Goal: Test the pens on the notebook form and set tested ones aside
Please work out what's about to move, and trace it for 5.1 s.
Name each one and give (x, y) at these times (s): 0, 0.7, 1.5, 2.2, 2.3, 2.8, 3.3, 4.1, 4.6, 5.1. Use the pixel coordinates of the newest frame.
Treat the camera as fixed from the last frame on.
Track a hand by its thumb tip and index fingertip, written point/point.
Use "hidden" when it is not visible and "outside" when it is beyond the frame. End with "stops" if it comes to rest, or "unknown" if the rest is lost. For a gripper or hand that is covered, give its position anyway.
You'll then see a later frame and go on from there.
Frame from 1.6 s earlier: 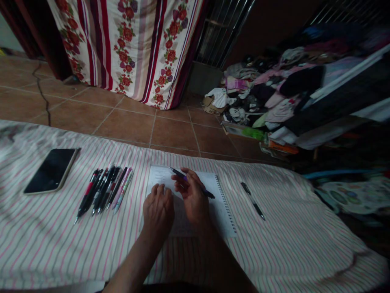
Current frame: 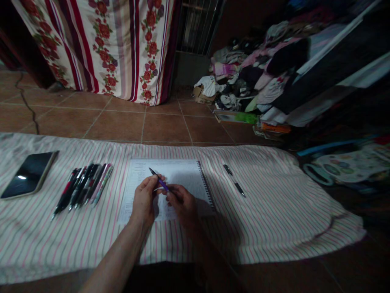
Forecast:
purple and black pen: (164, 186) (164, 188) (168, 187) (197, 184) (199, 182) (229, 176) (245, 177) (239, 179) (237, 179) (235, 179)
left hand: (159, 176)/(161, 177) (149, 176)/(153, 176) (153, 178)/(157, 178) (178, 186)/(181, 189) (180, 187)/(183, 189) (190, 199)/(190, 196) (189, 201)/(188, 198) (188, 203)/(188, 200) (188, 204)/(188, 201) (183, 198)/(184, 197)
right hand: (168, 192)/(167, 187) (169, 196)/(170, 188) (175, 195)/(174, 188) (190, 186)/(189, 181) (193, 185)/(190, 181) (225, 178)/(221, 171) (244, 181)/(244, 177) (244, 185)/(239, 178) (244, 187)/(236, 180) (239, 180)/(233, 174)

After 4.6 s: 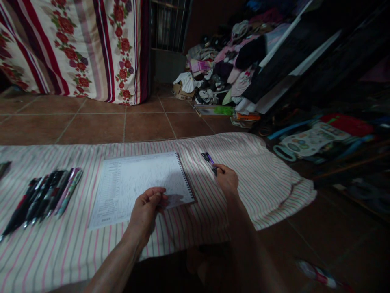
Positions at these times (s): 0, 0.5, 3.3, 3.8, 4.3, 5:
black grip pen: hidden hidden hidden hidden (58, 174) (106, 176)
left hand: (164, 194)/(165, 191) (158, 189)/(160, 188) (50, 194)/(53, 186) (48, 194)/(49, 193) (55, 184)/(57, 183) (106, 174)/(102, 170)
right hand: (220, 170)/(214, 165) (214, 164)/(210, 160) unknown

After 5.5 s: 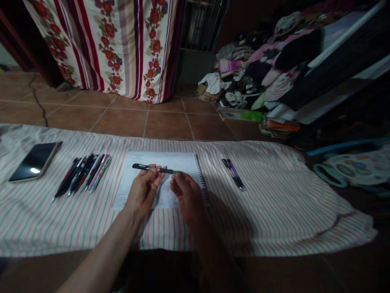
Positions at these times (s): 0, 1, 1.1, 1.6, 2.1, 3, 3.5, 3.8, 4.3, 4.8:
black grip pen: (154, 168) (160, 171) (161, 172) (168, 172) (171, 183) (164, 183) stops
left hand: (156, 170)/(154, 167) (166, 171)/(165, 169) (167, 171)/(165, 170) (178, 176)/(175, 170) (176, 183)/(177, 181) (171, 183)/(171, 191) (170, 183)/(172, 188) (170, 183)/(172, 185) (170, 182)/(169, 179) (172, 183)/(171, 177)
right hand: (176, 173)/(175, 174) (182, 170)/(182, 167) (182, 170)/(183, 167) (189, 167)/(190, 166) (185, 171)/(183, 168) (178, 173)/(176, 170) (180, 171)/(177, 171) (179, 171)/(177, 172) (180, 170)/(178, 170) (181, 170)/(179, 174)

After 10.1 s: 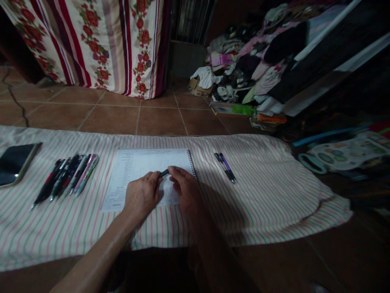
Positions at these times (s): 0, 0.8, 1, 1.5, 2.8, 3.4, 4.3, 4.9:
small silver pen tip cone: hidden hidden hidden hidden (175, 168) (176, 170) (181, 175) (179, 176)
right hand: (170, 167)/(169, 167) (169, 166)/(171, 168) (170, 167)/(172, 167) (174, 168)/(175, 165) (175, 167)/(174, 163) (178, 166)/(176, 163) (181, 176)/(177, 172) (183, 176)/(178, 171)

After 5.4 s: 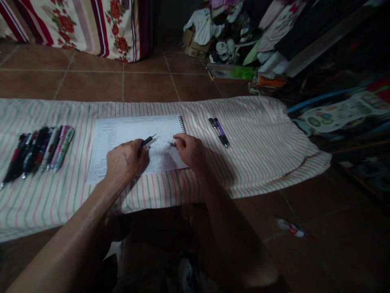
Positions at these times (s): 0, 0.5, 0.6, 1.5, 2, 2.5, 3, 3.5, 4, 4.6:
small silver pen tip cone: (171, 144) (168, 143) (168, 143) (171, 140) (175, 139) (177, 140) (177, 141) (161, 140) (168, 139) (166, 138)
right hand: (179, 141)/(172, 137) (168, 144)/(169, 141) (168, 144)/(167, 143) (173, 136)/(171, 137) (175, 141)/(174, 138) (178, 141)/(175, 138) (185, 139)/(176, 133) (163, 141)/(158, 137) (175, 139)/(167, 135) (172, 140)/(164, 137)

